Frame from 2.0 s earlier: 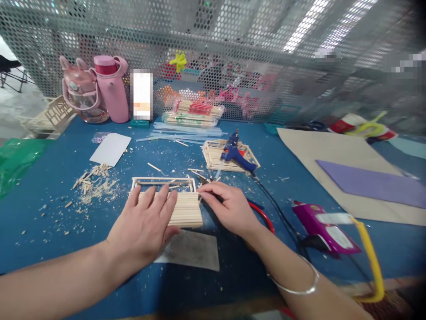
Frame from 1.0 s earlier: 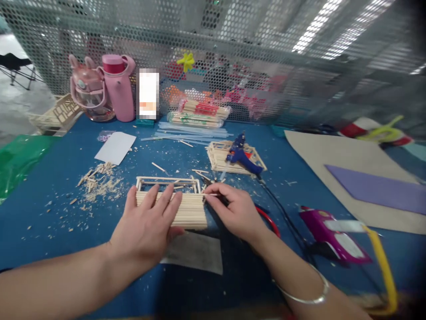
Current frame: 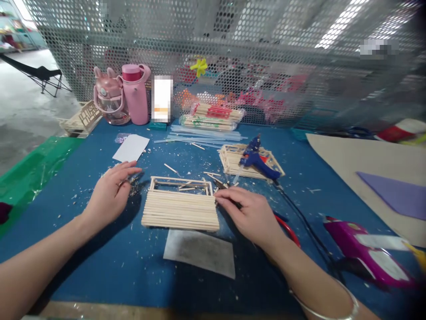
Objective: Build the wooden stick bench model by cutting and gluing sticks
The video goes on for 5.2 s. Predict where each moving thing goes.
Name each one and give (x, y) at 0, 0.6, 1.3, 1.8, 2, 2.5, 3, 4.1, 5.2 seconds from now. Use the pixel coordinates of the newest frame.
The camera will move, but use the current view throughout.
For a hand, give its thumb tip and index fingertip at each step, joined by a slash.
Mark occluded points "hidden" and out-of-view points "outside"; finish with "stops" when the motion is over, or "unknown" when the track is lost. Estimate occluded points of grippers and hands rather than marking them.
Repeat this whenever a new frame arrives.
long thin wooden stick: (186, 195) (176, 210) (167, 213) (174, 213) (179, 232) (189, 252) (159, 201) (160, 211) (164, 222)
blue-handled cutting pliers: hidden hidden (251, 233) (295, 195) (310, 185) hidden (231, 207) (201, 215) (215, 234)
left hand: (129, 179)/(142, 171) (205, 212)/(207, 206) (192, 215)/(193, 211) (192, 220)/(199, 212) (200, 233)/(206, 234) (218, 267)/(216, 267) (173, 200)/(180, 202) (178, 207)/(183, 215) (186, 219)/(191, 223)
right hand: (219, 196)/(213, 199) (221, 212)/(211, 209) (250, 202)/(267, 212) (291, 190)/(299, 209) (313, 207)/(312, 220) (241, 280)/(205, 216) (242, 223)/(219, 176) (216, 223)/(194, 184) (229, 244)/(195, 197)

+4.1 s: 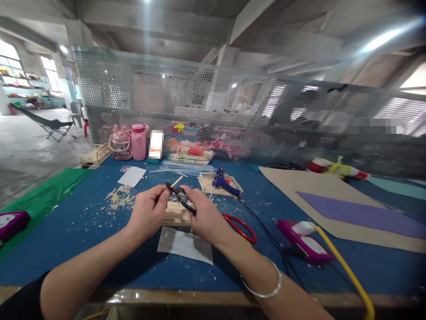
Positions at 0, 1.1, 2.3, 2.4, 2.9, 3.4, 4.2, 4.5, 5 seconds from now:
long thin wooden stick: (158, 196) (161, 199) (151, 209) (148, 213) (154, 222) (161, 214) (181, 182) (183, 178) (174, 183)
blue-handled cutting pliers: (182, 198) (187, 200) (218, 181) (222, 182) (221, 204) (230, 202) stops
grey sandpaper sheet: (186, 245) (186, 245) (186, 245) (186, 245) (186, 245) (186, 245) (181, 243) (177, 240) (177, 240)
left hand: (169, 191)/(172, 200) (173, 193)/(176, 202) (175, 196)/(174, 207) (180, 216)/(176, 215) (185, 220)/(178, 221) (182, 211)/(192, 192) (176, 243)/(183, 236) (165, 188)/(168, 189) (147, 184)/(144, 188)
right hand: (194, 213)/(178, 187) (200, 220)/(178, 190) (218, 198)/(205, 178) (226, 201)/(214, 182) (222, 220)/(222, 199) (188, 206)/(191, 219) (204, 187)/(204, 197) (204, 186)/(203, 195) (195, 188)/(194, 193)

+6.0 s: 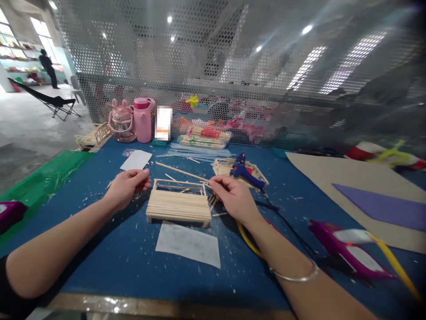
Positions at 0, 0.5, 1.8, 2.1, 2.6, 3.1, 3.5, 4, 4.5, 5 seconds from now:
long thin wooden stick: (184, 172) (177, 189) (179, 192) stops
left hand: (151, 170)/(148, 177) (154, 180)/(154, 180) (156, 186)/(154, 180) (157, 186)/(154, 179) (157, 186)/(154, 179) (159, 183)/(159, 173) (194, 222)/(191, 192) (188, 221)/(183, 195) (186, 221)/(183, 195) (125, 172)/(132, 162)
right hand: (210, 181)/(208, 185) (205, 189)/(200, 191) (214, 197)/(200, 199) (205, 200)/(204, 200) (189, 209)/(182, 193) (188, 208)/(182, 196) (189, 209)/(179, 196) (188, 209)/(183, 194) stops

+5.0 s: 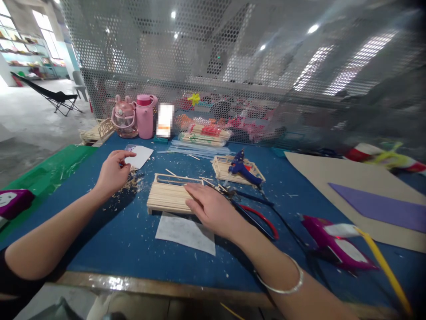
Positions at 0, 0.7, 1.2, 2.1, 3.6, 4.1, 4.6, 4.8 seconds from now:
long thin wooden stick: (178, 186) (177, 186) (178, 186) (187, 189) stops
blue-handled cutting pliers: (249, 196) (249, 196) (249, 196) (245, 201) (257, 206) (221, 226) (217, 221) (216, 221)
left hand: (128, 165)/(135, 156) (150, 177)/(152, 172) (152, 179)/(152, 172) (184, 192)/(187, 191) (183, 192)/(182, 192) stops
right hand: (188, 200)/(183, 189) (188, 200)/(182, 188) (188, 200)/(183, 189) (248, 205)/(244, 203) (256, 194)/(233, 198) (220, 227)/(216, 222) (215, 223)/(208, 219) (213, 223)/(207, 220)

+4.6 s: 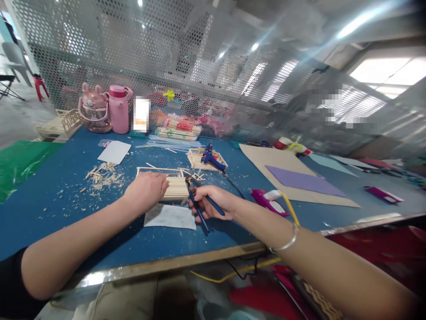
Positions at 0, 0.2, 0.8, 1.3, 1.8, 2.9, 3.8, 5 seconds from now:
long thin wooden stick: (170, 179) (170, 179) (161, 163) (160, 182) (163, 186) (163, 185) (162, 187) (146, 187)
blue-handled cutting pliers: (198, 200) (197, 200) (195, 168) (183, 186) (186, 190) (184, 185) (188, 190) (215, 181)
left hand: (168, 181)/(164, 183) (168, 181)/(165, 183) (165, 169)/(168, 148) (162, 182)/(169, 188) (168, 185)/(173, 194) (172, 186)/(170, 199) (176, 181)/(178, 196) (163, 185)/(173, 180)
right hand: (196, 202)/(191, 199) (194, 202)/(190, 200) (200, 185)/(188, 148) (191, 200)/(180, 168) (194, 202)/(181, 170) (193, 200)/(176, 175) (196, 218)/(182, 205) (213, 189)/(217, 177)

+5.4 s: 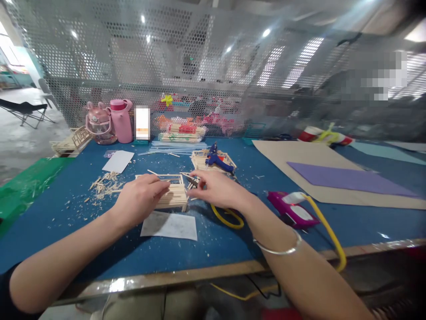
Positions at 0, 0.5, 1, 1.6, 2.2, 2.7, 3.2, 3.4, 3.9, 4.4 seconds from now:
long thin wooden stick: (141, 188) (149, 186) (211, 159) (182, 201) (168, 209) (184, 211) (169, 216) (190, 194) (173, 167) (156, 179)
left hand: (164, 188)/(167, 187) (169, 192)/(168, 189) (157, 226)/(176, 224) (164, 228)/(168, 231) (166, 228)/(169, 231) (166, 227)/(167, 232) (165, 228)/(165, 233) (167, 226)/(167, 231) (144, 187)/(150, 184) (133, 174)/(133, 172)
right hand: (188, 193)/(188, 179) (175, 194)/(173, 187) (196, 188)/(199, 191) (175, 226)/(178, 235) (174, 228)/(174, 234) (173, 230)/(174, 238) (174, 228)/(175, 237) (179, 220)/(185, 227) (193, 176)/(185, 176) (179, 173)/(178, 177)

